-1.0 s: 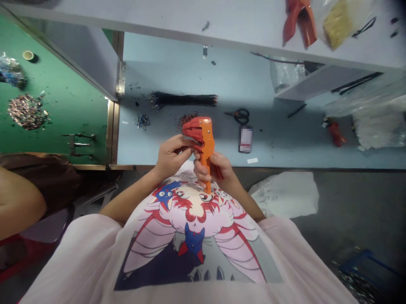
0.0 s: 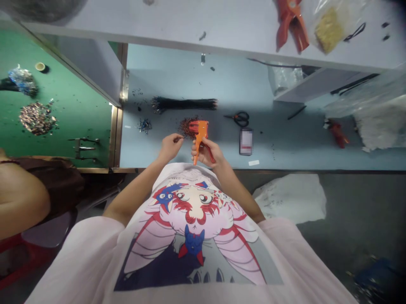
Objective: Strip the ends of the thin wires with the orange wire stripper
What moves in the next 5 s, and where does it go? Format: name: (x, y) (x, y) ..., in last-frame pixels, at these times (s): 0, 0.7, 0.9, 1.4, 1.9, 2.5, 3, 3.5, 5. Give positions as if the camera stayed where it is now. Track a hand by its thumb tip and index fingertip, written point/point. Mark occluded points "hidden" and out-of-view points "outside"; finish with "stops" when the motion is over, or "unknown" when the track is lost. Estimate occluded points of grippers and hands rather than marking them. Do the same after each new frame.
orange wire stripper: (200, 135) (194, 155) (181, 156) (184, 157) (184, 157) (184, 157) (184, 157) (184, 157) (220, 130)
thin black wire: (181, 138) (161, 144) (158, 143) (172, 144) (187, 145) (185, 147) (186, 152) (157, 162) (165, 137)
left hand: (181, 141)/(183, 139) (160, 143)/(162, 142) (157, 141)/(159, 140) (174, 149)/(177, 148) (182, 148)/(185, 148) (174, 150)/(176, 153) (184, 155)/(187, 156) (160, 167)/(160, 165) (166, 140)/(168, 142)
right hand: (201, 139)/(195, 144) (201, 158)/(197, 153) (191, 159)/(185, 152) (188, 151)/(184, 141) (192, 145)/(188, 149) (199, 144)/(197, 149) (192, 150)/(193, 156) (202, 155)/(201, 151) (213, 135)/(212, 136)

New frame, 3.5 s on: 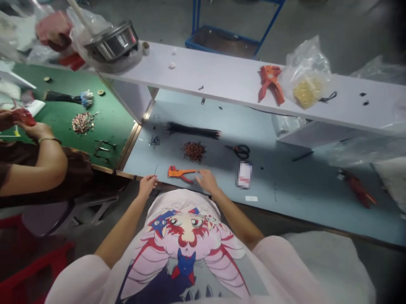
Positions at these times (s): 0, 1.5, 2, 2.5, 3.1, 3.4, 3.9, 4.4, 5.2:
orange wire stripper: (180, 174) (218, 155) (218, 155) (205, 154) (177, 151) (174, 155) (172, 160) (171, 160) (180, 153)
thin black wire: (155, 172) (169, 153) (179, 143) (175, 143) (164, 152) (160, 153) stops
left hand: (156, 177)/(157, 176) (169, 155)/(171, 158) (180, 144)/(182, 147) (175, 147)/(178, 147) (158, 154)/(164, 152) (155, 156)/(159, 154) (155, 156)/(157, 155) stops
right hand: (196, 175)/(197, 172) (211, 159)/(211, 160) (214, 159)/(214, 160) unknown

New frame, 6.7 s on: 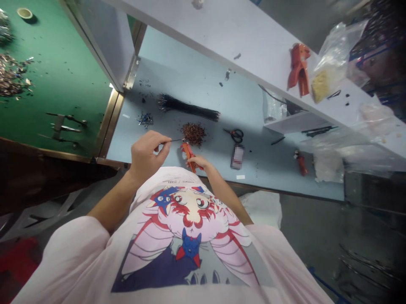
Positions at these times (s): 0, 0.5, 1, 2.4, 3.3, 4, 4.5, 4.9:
orange wire stripper: (188, 154) (190, 154) (200, 146) (202, 153) (217, 141) (199, 142) (198, 135) (205, 138)
thin black wire: (173, 140) (172, 140) (173, 140) (180, 146) (177, 147) (183, 156) (163, 137) (162, 140)
left hand: (168, 143)/(171, 143) (166, 143)/(169, 142) (168, 143)/(170, 143) (177, 148)/(179, 148) (174, 150)/(177, 151) (173, 154)/(174, 154) (161, 140)/(160, 141) (165, 137)/(164, 137)
right hand: (187, 161)/(187, 158) (190, 159)/(188, 156) (201, 160)/(193, 154) (198, 171)/(195, 169) (200, 159)/(202, 153) (193, 159)/(195, 155) (196, 146)/(197, 143) (201, 147)/(202, 145)

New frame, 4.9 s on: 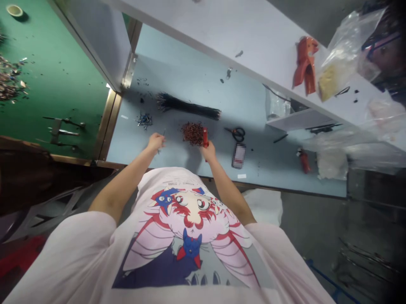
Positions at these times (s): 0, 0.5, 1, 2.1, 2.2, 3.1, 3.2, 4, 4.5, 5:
orange wire stripper: (206, 139) (207, 149) (180, 157) (180, 162) (180, 162) (180, 162) (180, 162) (181, 157) (189, 152) (200, 149)
thin black wire: (162, 141) (159, 138) (155, 133) (182, 149) (182, 149) (180, 157) (179, 156) (171, 155) (172, 151) (184, 157)
right hand: (202, 148)/(203, 145) (203, 152)/(202, 151) (187, 162)/(185, 156) (200, 145)/(196, 146) (200, 145)/(196, 146) (185, 155)/(183, 157) (184, 154)/(182, 157) (184, 163)/(181, 153) (190, 158)/(189, 156) (188, 156)/(189, 152)

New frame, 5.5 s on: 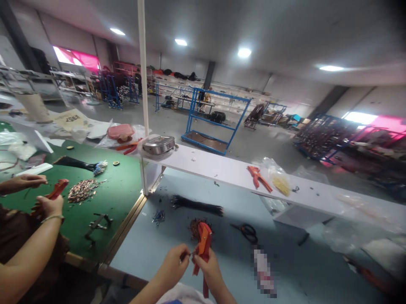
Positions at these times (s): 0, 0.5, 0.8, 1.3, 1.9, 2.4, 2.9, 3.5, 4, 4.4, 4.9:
orange wire stripper: (204, 244) (207, 241) (208, 249) (207, 246) (206, 245) (206, 244) (206, 244) (192, 262) (182, 254) (183, 259) (183, 259)
thin black wire: (191, 253) (176, 229) (184, 230) (191, 234) (191, 234) (190, 233) (191, 236) (184, 232) (185, 234) (191, 249) (192, 254)
left hand: (187, 256)/(188, 261) (180, 229)/(180, 230) (183, 233)/(184, 231) (188, 239)/(190, 236) (188, 239)/(191, 237) (188, 237)/(190, 237) (187, 238)/(189, 238) (180, 234)/(183, 236) (181, 237)/(183, 240) (188, 252)/(189, 258) (181, 259)/(179, 266)
right hand: (194, 254)/(196, 250) (204, 261)/(203, 247) (204, 264)/(199, 258) (206, 266)/(198, 260) (205, 263)/(201, 269) (206, 264)/(200, 266) (205, 264)/(200, 266) (200, 270)/(196, 260) (185, 258)/(183, 246) (193, 252)/(189, 255) (203, 248)/(203, 255)

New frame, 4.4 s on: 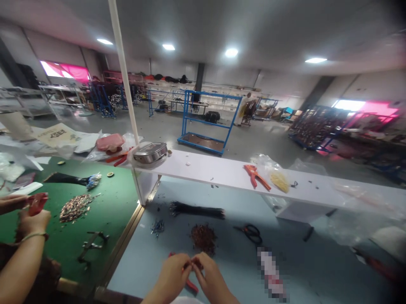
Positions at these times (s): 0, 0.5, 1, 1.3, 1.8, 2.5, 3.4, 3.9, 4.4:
orange wire stripper: (188, 282) (188, 282) (188, 282) (188, 282) (188, 282) (180, 272) (222, 254) (218, 245) (207, 244)
thin black wire: (192, 262) (193, 267) (193, 271) (189, 273) (190, 271) hidden (195, 253) (195, 249) (191, 245)
left hand: (188, 266)/(190, 272) (181, 274)/(180, 283) (179, 292)/(178, 287) (168, 292)/(173, 296) (185, 280)/(183, 285) (174, 265)/(175, 266) (195, 255)/(194, 256) (193, 253)/(192, 254) (190, 248)/(189, 248)
right hand: (194, 265)/(190, 269) (204, 259)/(205, 268) (205, 263)/(208, 272) (204, 265)/(205, 273) (199, 267)/(199, 275) (189, 277)/(181, 264) (223, 277)/(215, 279) (214, 269)/(212, 265) (212, 271)/(203, 272)

